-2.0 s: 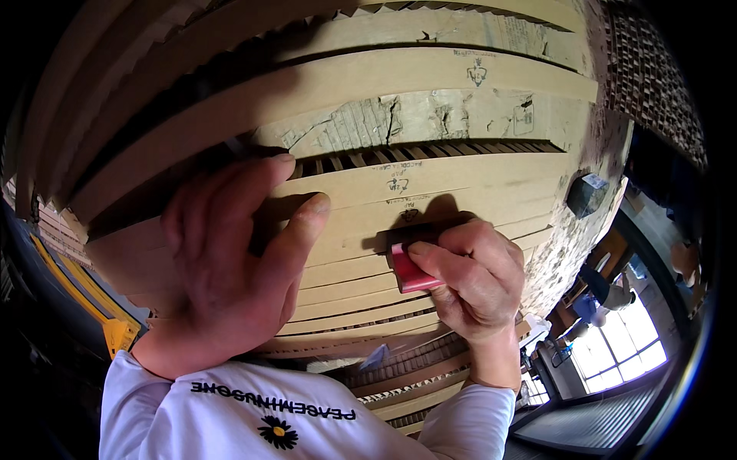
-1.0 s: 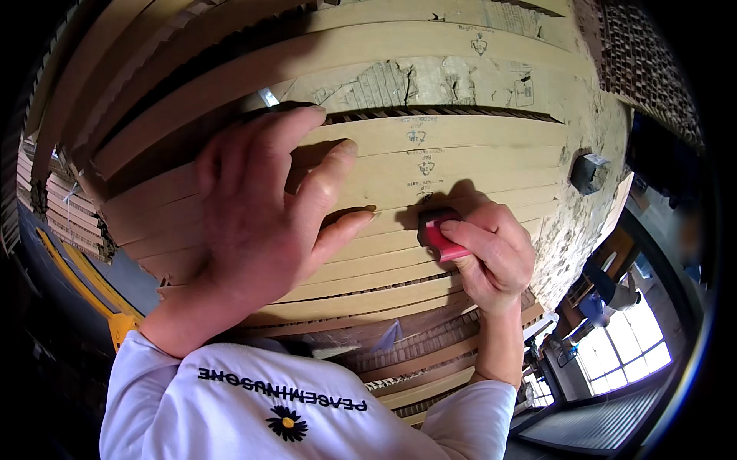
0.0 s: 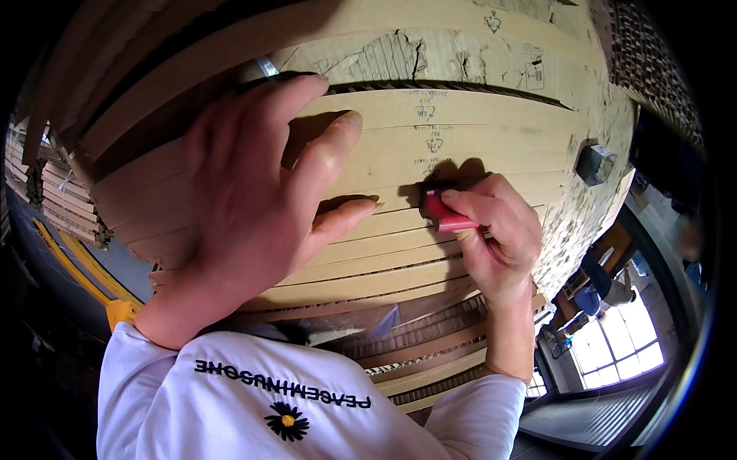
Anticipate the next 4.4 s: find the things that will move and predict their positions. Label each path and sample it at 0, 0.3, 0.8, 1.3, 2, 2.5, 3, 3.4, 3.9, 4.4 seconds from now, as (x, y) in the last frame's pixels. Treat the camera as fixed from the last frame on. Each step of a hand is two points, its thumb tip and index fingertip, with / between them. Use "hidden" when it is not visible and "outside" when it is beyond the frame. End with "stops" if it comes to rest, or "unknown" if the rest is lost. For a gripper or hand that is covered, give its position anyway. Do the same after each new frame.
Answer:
red and black hand stamp: (446, 208) (492, 201) (476, 227) (460, 229) (458, 220) (456, 220) (560, 219) (504, 261) (435, 241) (437, 238)
bunch of honeycomb cardboard strips: (368, 161) (361, 161) (361, 113) outside hidden hidden hidden hidden hidden hidden
left hand: (332, 202)/(343, 122) (310, 211)/(341, 122) (309, 186)/(353, 72) (324, 200)/(347, 167) (316, 219)/(326, 201) (318, 232)/(327, 205) (319, 228)/(347, 196) (174, 73)/outside (313, 244)/(315, 226) (312, 245)/(316, 228)
right hand: (442, 217)/(449, 196) (500, 204)/(507, 193) (471, 236)/(481, 224) (453, 236)/(468, 223) (454, 227)/(463, 211) (453, 221)/(460, 207) (567, 229)/(558, 213) (497, 266)/(510, 253) (435, 243)/(439, 235) (431, 245)/(439, 232)

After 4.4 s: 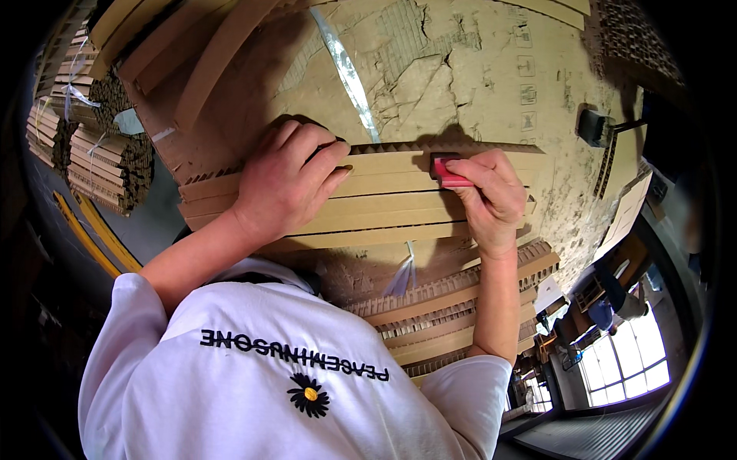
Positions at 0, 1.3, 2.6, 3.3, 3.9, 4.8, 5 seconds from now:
red and black hand stamp: (450, 171) (530, 189) (438, 114) (435, 115) (436, 111) (418, 141) (418, 140)
honeycomb cardboard strip: (248, 21) outside hidden hidden hidden hidden hidden
left hand: (338, 173)/(343, 151) (310, 45)/(312, 8) (297, 196)/(314, 124) (294, 202)/(316, 127) (292, 199)/(332, 142) (304, 194)/(335, 144) (303, 194)/(337, 145)
right hand: (445, 179)/(451, 164) (536, 192)/(537, 183) (440, 124)/(449, 107) (431, 120)/(441, 105) (432, 115)/(440, 100) (416, 152)/(424, 132) (415, 151)/(423, 130)

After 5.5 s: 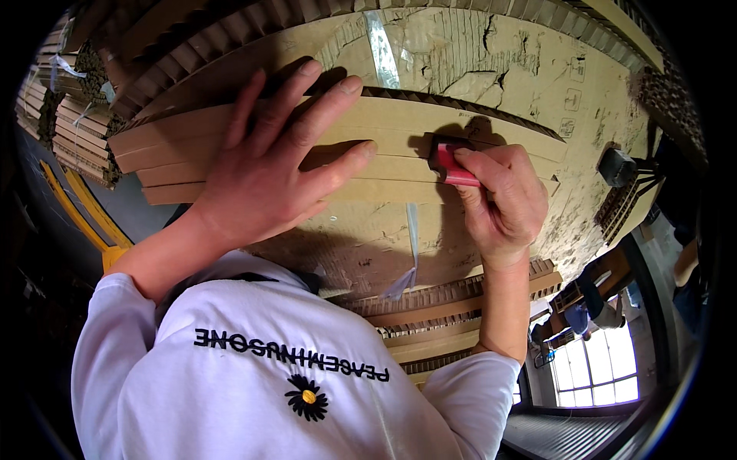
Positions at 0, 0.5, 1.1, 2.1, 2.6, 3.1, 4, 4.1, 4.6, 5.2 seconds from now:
red and black hand stamp: (455, 162) (455, 163) (452, 187) (446, 187) (449, 183) (458, 208) (449, 204) (449, 205) (449, 200) (428, 340)
bunch of four honeycomb cardboard strips: (351, 149) (351, 149) (351, 149) (351, 149) (351, 149) (351, 149) (351, 149) (351, 149) (365, 132) (370, 55)
left hand: (306, 197)/(358, 150) (306, 197)/(356, 151) (306, 195)/(357, 150) (294, 198)/(353, 150) (295, 194)/(355, 145) (302, 186)/(356, 142) (291, 183)/(351, 139) (292, 182)/(352, 135) (303, 179)/(338, 100) (333, 145)/(389, 30)
right hand: (448, 170)/(461, 152) (451, 170)/(463, 151) (450, 196)/(463, 180) (448, 198)/(457, 182) (455, 191)/(460, 177) (453, 218)/(467, 203) (453, 213)/(460, 204) (454, 213)/(460, 202) (456, 205)/(461, 199) (442, 353)/(443, 338)

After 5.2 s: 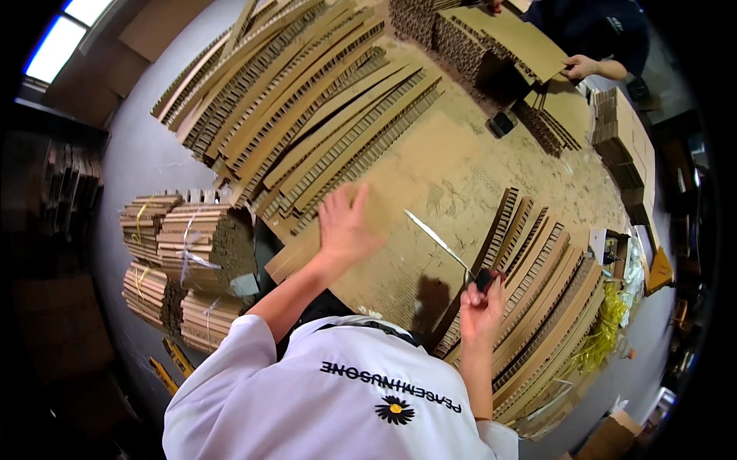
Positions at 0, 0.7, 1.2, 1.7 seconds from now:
red and black hand stamp: (486, 279) (495, 334) (479, 317) (473, 282)
bunch of four honeycomb cardboard strips: (368, 190) (365, 152) stops
honeycomb cardboard strip: (481, 262) (476, 275) (461, 249) (413, 215)
honeycomb cardboard strip: (497, 264) (497, 264) (464, 248) (438, 227)
left hand: (378, 224)/(364, 178) (447, 309)/(458, 285) (441, 291)/(446, 280) (400, 234)/(409, 211)
right hand: (501, 280)/(494, 273) (499, 336)/(501, 327) (488, 319)/(484, 313) (481, 283)/(478, 275)

